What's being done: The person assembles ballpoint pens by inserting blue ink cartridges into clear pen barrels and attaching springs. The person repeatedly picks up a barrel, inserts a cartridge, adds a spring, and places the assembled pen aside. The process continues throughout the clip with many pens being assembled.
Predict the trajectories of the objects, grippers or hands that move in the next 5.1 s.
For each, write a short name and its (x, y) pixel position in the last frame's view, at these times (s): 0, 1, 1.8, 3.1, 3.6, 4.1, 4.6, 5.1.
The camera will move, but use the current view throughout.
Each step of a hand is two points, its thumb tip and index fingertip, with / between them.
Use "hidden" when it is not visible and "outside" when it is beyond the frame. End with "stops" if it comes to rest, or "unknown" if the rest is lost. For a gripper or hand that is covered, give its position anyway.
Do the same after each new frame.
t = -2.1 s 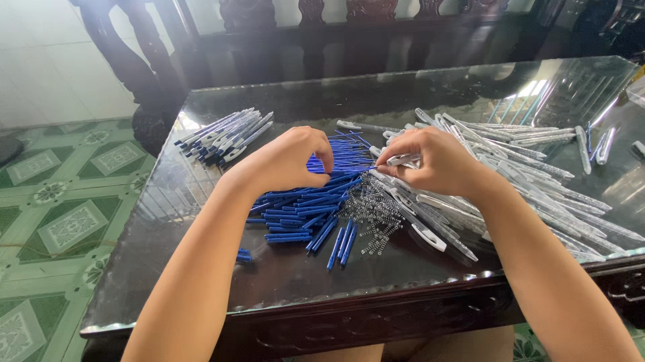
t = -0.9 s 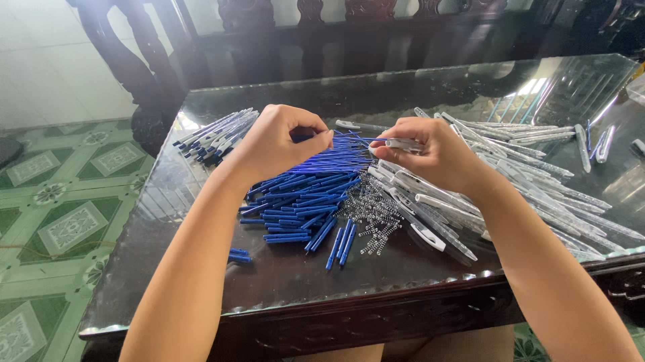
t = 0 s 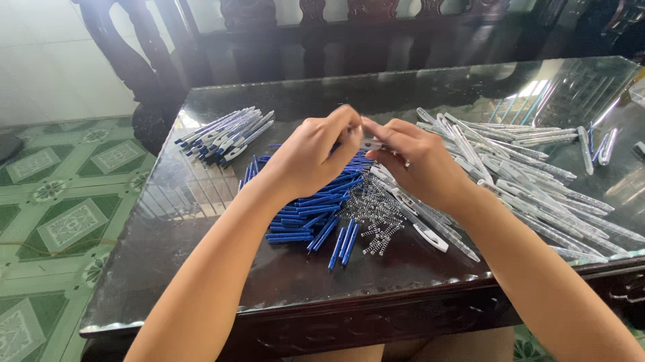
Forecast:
clear pen barrel with white clip: (381, 147) (380, 150) (379, 158) (215, 131) hidden hidden hidden hidden
clear pen barrel with white clip: hidden hidden hidden hidden hidden (450, 132) (456, 86) (427, 137)
dark blue pen plunger tube: (357, 140) (343, 146) (351, 156) hidden hidden hidden hidden hidden
left hand: (352, 134)/(357, 140) (340, 147)/(346, 148) (350, 161)/(341, 158) (208, 119)/(201, 135) (357, 176)/(347, 172) (472, 272)/(467, 254) (386, 256)/(376, 236) (381, 224)/(375, 217)
right hand: (371, 154)/(361, 125) (369, 157)/(368, 142) (369, 162)/(364, 153) (429, 152)/(432, 158) (441, 195)/(446, 184) (438, 143)/(432, 136) (466, 80)/(430, 73) (410, 143)/(395, 145)

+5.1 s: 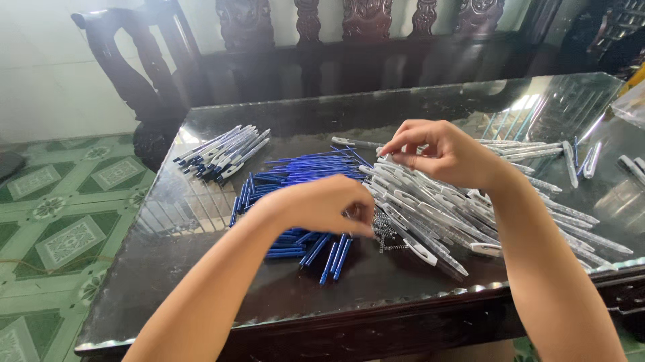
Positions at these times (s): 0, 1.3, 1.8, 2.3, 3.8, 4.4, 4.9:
clear pen barrel with white clip: (411, 153) (404, 177) (404, 179) (409, 165) (390, 174) (394, 146) (395, 166)
thin blue ink cartridge: hidden hidden hidden hidden hidden (322, 176) (339, 169)
small metal spring: (375, 231) (371, 198) (377, 191) (378, 172) hidden hidden hidden
left hand: (370, 236)/(365, 229) (369, 201)/(372, 205) (372, 183)/(376, 187) (375, 184)/(381, 144) (356, 178)/(365, 179) (315, 186)/(310, 180) (314, 173)/(313, 172)
right hand: (396, 159)/(382, 160) (384, 189)/(380, 198) (377, 196)/(385, 202) (375, 179)/(385, 184) (365, 188)/(365, 187) (375, 147)/(366, 145) (378, 176)/(373, 172)

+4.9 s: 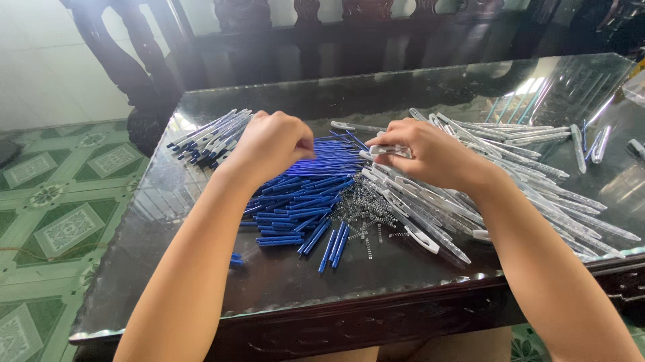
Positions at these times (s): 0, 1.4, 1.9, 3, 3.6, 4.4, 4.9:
clear pen barrel with white clip: (395, 151) (389, 152) (389, 153) (384, 153) (381, 137) (384, 145) (381, 149)
thin blue ink cartridge: (338, 154) (382, 152) hidden hidden hidden hidden hidden
dark blue pen plunger tube: hidden (292, 172) (297, 159) (348, 143) (342, 133) (351, 142) hidden
left hand: (311, 159)/(310, 157) (299, 182)/(296, 175) (304, 171)/(302, 167) (361, 151)/(351, 139) (337, 142)/(336, 139) (350, 146)/(345, 165) (357, 137)/(345, 179)
right hand: (378, 161)/(372, 157) (377, 162)/(364, 155) (371, 163)/(359, 157) (373, 155)/(370, 150) (374, 141)/(362, 130) (372, 157)/(361, 143) (369, 155)/(356, 144)

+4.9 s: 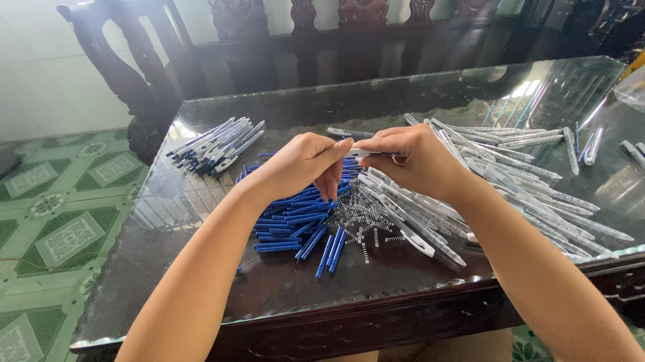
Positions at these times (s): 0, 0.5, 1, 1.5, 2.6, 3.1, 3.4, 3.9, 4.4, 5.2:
clear pen barrel with white clip: (375, 154) (369, 153) (371, 156) (208, 121) hidden hidden hidden hidden hidden hidden
clear pen barrel with white clip: hidden hidden hidden hidden (414, 162) (413, 162) (410, 138) (394, 145) (393, 141) (419, 119)
small metal spring: hidden hidden hidden hidden hidden (355, 187) (362, 175) (356, 134) (362, 130) hidden
left hand: (351, 143)/(340, 184) (349, 133)/(343, 181) (355, 160)/(363, 158) (187, 126)/(184, 124) (353, 185)/(352, 171) (354, 184)/(352, 180) (360, 178)/(359, 171) (350, 135)/(350, 128) (355, 127)/(354, 122) (322, 175)/(321, 157)
right hand: (364, 161)/(351, 150) (364, 157)/(350, 148) (363, 169)/(346, 141) (390, 147)/(385, 124) (392, 167)/(395, 159) (392, 133)/(380, 132) (396, 111)/(385, 104) (373, 155)/(361, 144) (379, 145)/(362, 133) (410, 107)/(385, 101)

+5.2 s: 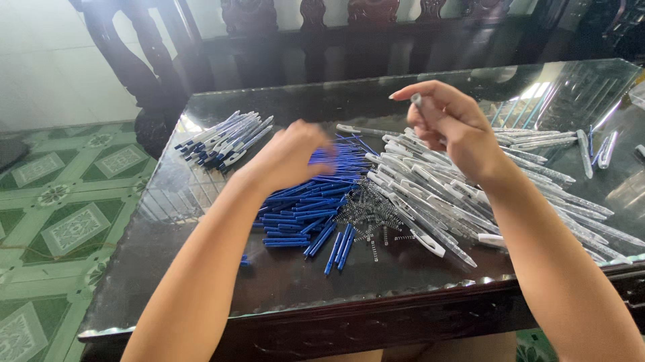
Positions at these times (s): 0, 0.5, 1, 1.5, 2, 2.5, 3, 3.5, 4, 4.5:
clear pen barrel with white clip: (431, 117) (403, 155) (401, 150) (401, 152) (399, 156) (400, 154) (401, 157) (390, 154) (395, 143) (387, 151)
thin blue ink cartridge: hidden (342, 162) (358, 147) (395, 151) hidden hidden hidden hidden hidden hidden
dark blue pen plunger tube: hidden hidden hidden hidden (271, 180) (311, 165) (320, 164) (354, 152) (355, 146) (354, 147)
left hand: (330, 171)/(329, 154) (324, 171)/(325, 168) (337, 149)/(342, 146) (321, 175)/(307, 171) (270, 193)/(271, 183) (324, 177)/(326, 172) (328, 176)/(331, 168) (369, 156)/(370, 148) (342, 151)/(359, 149) (353, 158)/(345, 157)
right hand: (423, 104)/(397, 98) (387, 162)/(369, 162) (386, 159)/(366, 154) (390, 161)/(370, 164) (385, 165)/(369, 169) (382, 155)/(359, 156) (382, 163)/(359, 162) (376, 164)/(369, 152) (381, 148)/(372, 132) (374, 153)/(365, 142)

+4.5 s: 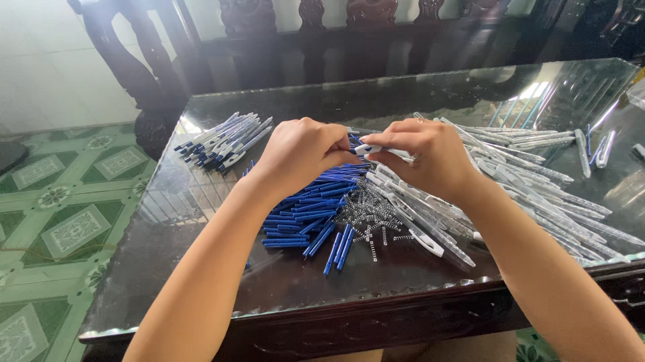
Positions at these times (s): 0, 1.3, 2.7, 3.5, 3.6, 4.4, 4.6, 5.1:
clear pen barrel with white clip: (385, 151) (241, 130) hidden hidden hidden hidden hidden hidden
clear pen barrel with white clip: hidden hidden hidden (429, 157) (428, 156) (422, 145) (417, 146) (435, 130)
small metal spring: hidden hidden hidden hidden (356, 181) (375, 144) (383, 144) hidden
left hand: (351, 158)/(344, 157) (250, 112)/(246, 108) (455, 199)/(448, 196) (350, 183)/(347, 179) (350, 181)/(349, 177) (364, 145)/(368, 141) (372, 144)/(373, 143) (320, 181)/(321, 176)
right hand: (372, 153)/(363, 142) (399, 110)/(395, 93) (475, 109)/(468, 94) (423, 146)/(427, 164) (419, 146)/(426, 164) (401, 142)/(404, 157) (401, 146)/(400, 157) (430, 118)/(414, 130)

